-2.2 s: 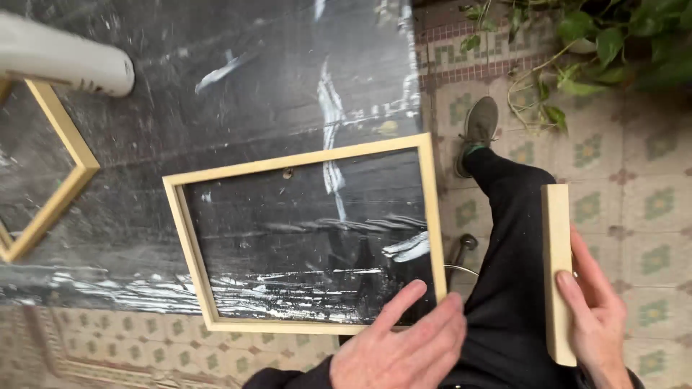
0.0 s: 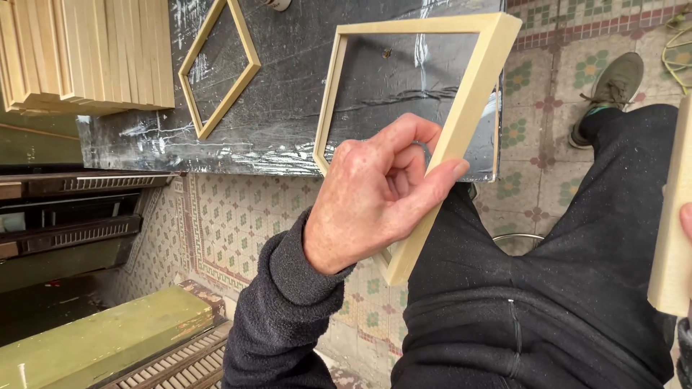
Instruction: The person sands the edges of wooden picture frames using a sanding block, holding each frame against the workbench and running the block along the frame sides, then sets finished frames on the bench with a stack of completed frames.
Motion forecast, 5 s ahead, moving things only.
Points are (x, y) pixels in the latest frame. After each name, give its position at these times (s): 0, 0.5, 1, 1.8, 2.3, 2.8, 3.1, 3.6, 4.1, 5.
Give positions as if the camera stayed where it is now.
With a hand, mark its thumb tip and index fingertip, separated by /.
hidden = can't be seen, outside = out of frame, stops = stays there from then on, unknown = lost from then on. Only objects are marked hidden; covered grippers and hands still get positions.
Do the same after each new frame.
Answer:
rectangular wooden picture frame: (402, 124) (416, 100) (422, 92) (398, 101) (393, 101) (381, 107) (407, 91) (414, 96) (417, 86) (403, 100)
long wooden sanding block: hidden (617, 201) (543, 204) (519, 191) (521, 195) (515, 187) (515, 177) (503, 101) (511, 105) (515, 187)
left hand: (461, 169)/(446, 149) (523, 85)/(495, 90) (522, 105)/(484, 106) (475, 196)/(485, 167) (455, 197)/(476, 173) (465, 199)/(482, 165) (475, 193)/(494, 155) (475, 194)/(483, 157) (471, 191)/(482, 155) (476, 194)/(490, 154)

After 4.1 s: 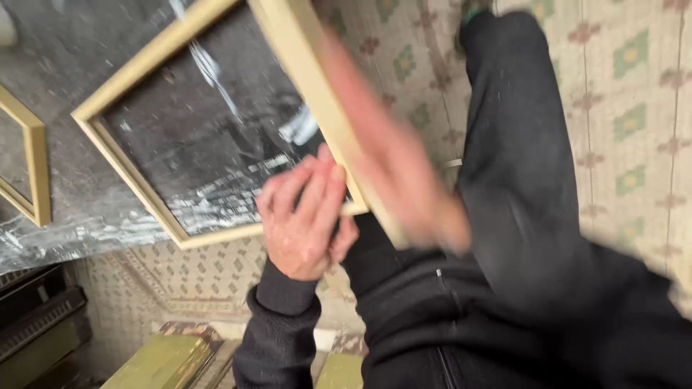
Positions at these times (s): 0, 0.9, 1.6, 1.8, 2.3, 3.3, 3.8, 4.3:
rectangular wooden picture frame: (222, 121) (220, 137) (211, 135) (225, 152) (222, 150) (249, 124) (256, 151) (240, 124)
long wooden sanding block: (330, 108) (373, 203) (340, 245) (354, 95) (367, 164) hidden hidden (565, 139)
left hand: (345, 204)/(335, 165) (352, 204)/(340, 164) (344, 195)/(324, 167) (349, 200)/(331, 168) (349, 210)/(334, 173) (350, 214)/(337, 198) (353, 215)/(348, 196) (353, 98)/(306, 107)
right hand: (347, 138)/(335, 71) (373, 215)/(373, 143) (326, 230)/(347, 153) (332, 86)/(351, 22) (367, 194)/(371, 125) unknown

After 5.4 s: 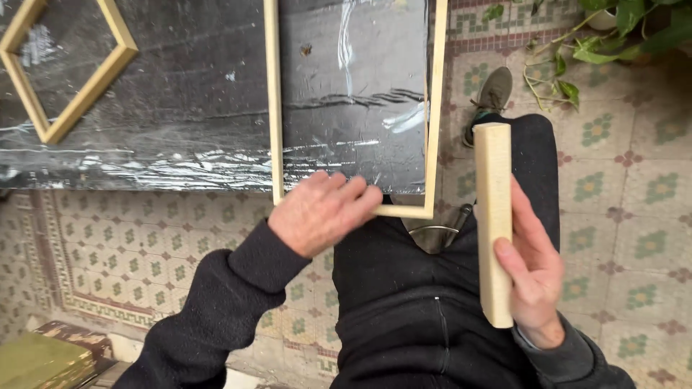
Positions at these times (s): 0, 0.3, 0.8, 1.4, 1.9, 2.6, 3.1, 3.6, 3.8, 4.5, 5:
rectangular wooden picture frame: (355, 92) (346, 91) (354, 111) (341, 101) (354, 94) (355, 74) (350, 72) (349, 75) (357, 71) (356, 77) (352, 93)
long wooden sanding block: (494, 225) (472, 216) (451, 207) (432, 207) (451, 168) (459, 177) (457, 161) (446, 81) (463, 175) (448, 92) (441, 168)
left hand: (363, 207)/(361, 202) (370, 207)/(348, 193) (424, 217)/(418, 147) (423, 211)/(417, 141) (421, 216)/(425, 149) (418, 208)/(419, 142) (418, 205)/(417, 141) (418, 207)/(419, 140) (424, 207)/(428, 137) (423, 208)/(427, 141) (425, 210)/(422, 138)
right hand: (501, 242)/(515, 186) (478, 238)/(490, 184) (446, 228)/(466, 174) (432, 183)/(457, 127) (445, 172)/(469, 116) (450, 183)/(460, 128) (453, 176)/(466, 125) (447, 131)/(463, 79) (457, 188)/(469, 133) (442, 98)/(452, 54) (448, 121)/(460, 77)

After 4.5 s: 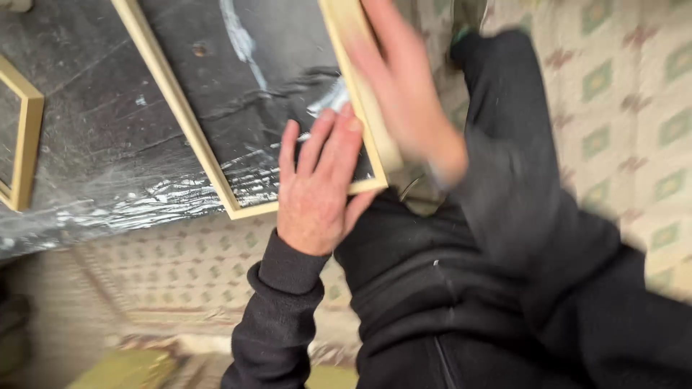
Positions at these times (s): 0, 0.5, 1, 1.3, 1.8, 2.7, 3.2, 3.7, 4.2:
rectangular wooden picture frame: (249, 76) (260, 89) (256, 62) (273, 82) (284, 81) (276, 117) (271, 112) (263, 102) (265, 122)
long wooden sanding block: (362, 59) (369, 161) (358, 154) (323, 4) (350, 82) (377, 86) (359, 20) outside outside
left hand: (377, 195)/(353, 127) (378, 198)/(345, 127) (372, 198)/(339, 127) (368, 203)/(351, 134) (379, 207)/(362, 141) (377, 206)/(370, 172) (380, 199)/(365, 170) (363, 196)/(359, 172) (385, 225)/(362, 176)
right hand: (354, 73)/(356, 9) (352, 112)/(363, 43) (364, 138)/(368, 71) outside (334, 65)/outside outside (349, 13)/outside outside outside

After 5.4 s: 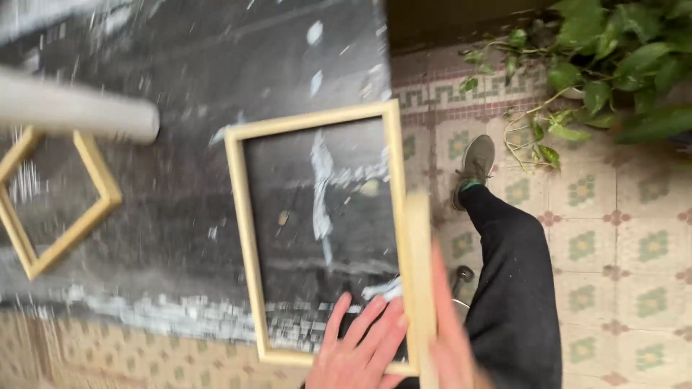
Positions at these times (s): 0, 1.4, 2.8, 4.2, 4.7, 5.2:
rectangular wooden picture frame: (322, 238) (330, 225) (336, 209) (340, 217) (344, 222) (342, 207)
long wooden sanding block: (423, 297) (433, 227) (403, 156) (393, 250) (411, 258) (423, 273)
left hand: (400, 371)/(399, 310) (407, 349)/(403, 286) (404, 359)/(405, 298) (407, 350)/(404, 296) (407, 354)/(403, 297) (405, 344)/(399, 292)
right hand: (375, 133)/(391, 64) (423, 246)/(451, 197) (392, 186)/(416, 110) (385, 263)/(394, 204) (404, 266)/(420, 207) (412, 267)/(443, 208)

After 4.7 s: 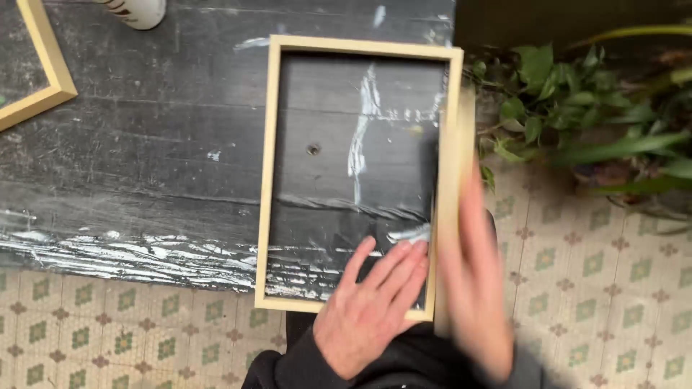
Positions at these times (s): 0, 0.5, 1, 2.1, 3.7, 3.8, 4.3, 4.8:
rectangular wooden picture frame: (357, 178) (355, 163) (356, 170) (348, 171) (337, 167) (338, 172) (320, 178) hidden
long wooden sanding block: (453, 205) (455, 224) (450, 216) (462, 192) (502, 143) (504, 155) (496, 242) (510, 233)
left hand: (413, 316)/(423, 253) (413, 305)/(422, 247) (411, 303)/(422, 247) (418, 310)/(425, 245) (398, 302)/(410, 237) (399, 300)/(411, 237) (395, 266)/(398, 251) unknown
right hand: (444, 214)/(469, 154) (450, 216)/(477, 163) (441, 209)/(466, 152) (450, 203)/(484, 147) (513, 141)/(526, 117) (510, 155)/(526, 129) (494, 251)/(507, 223) (511, 238)/(521, 213)

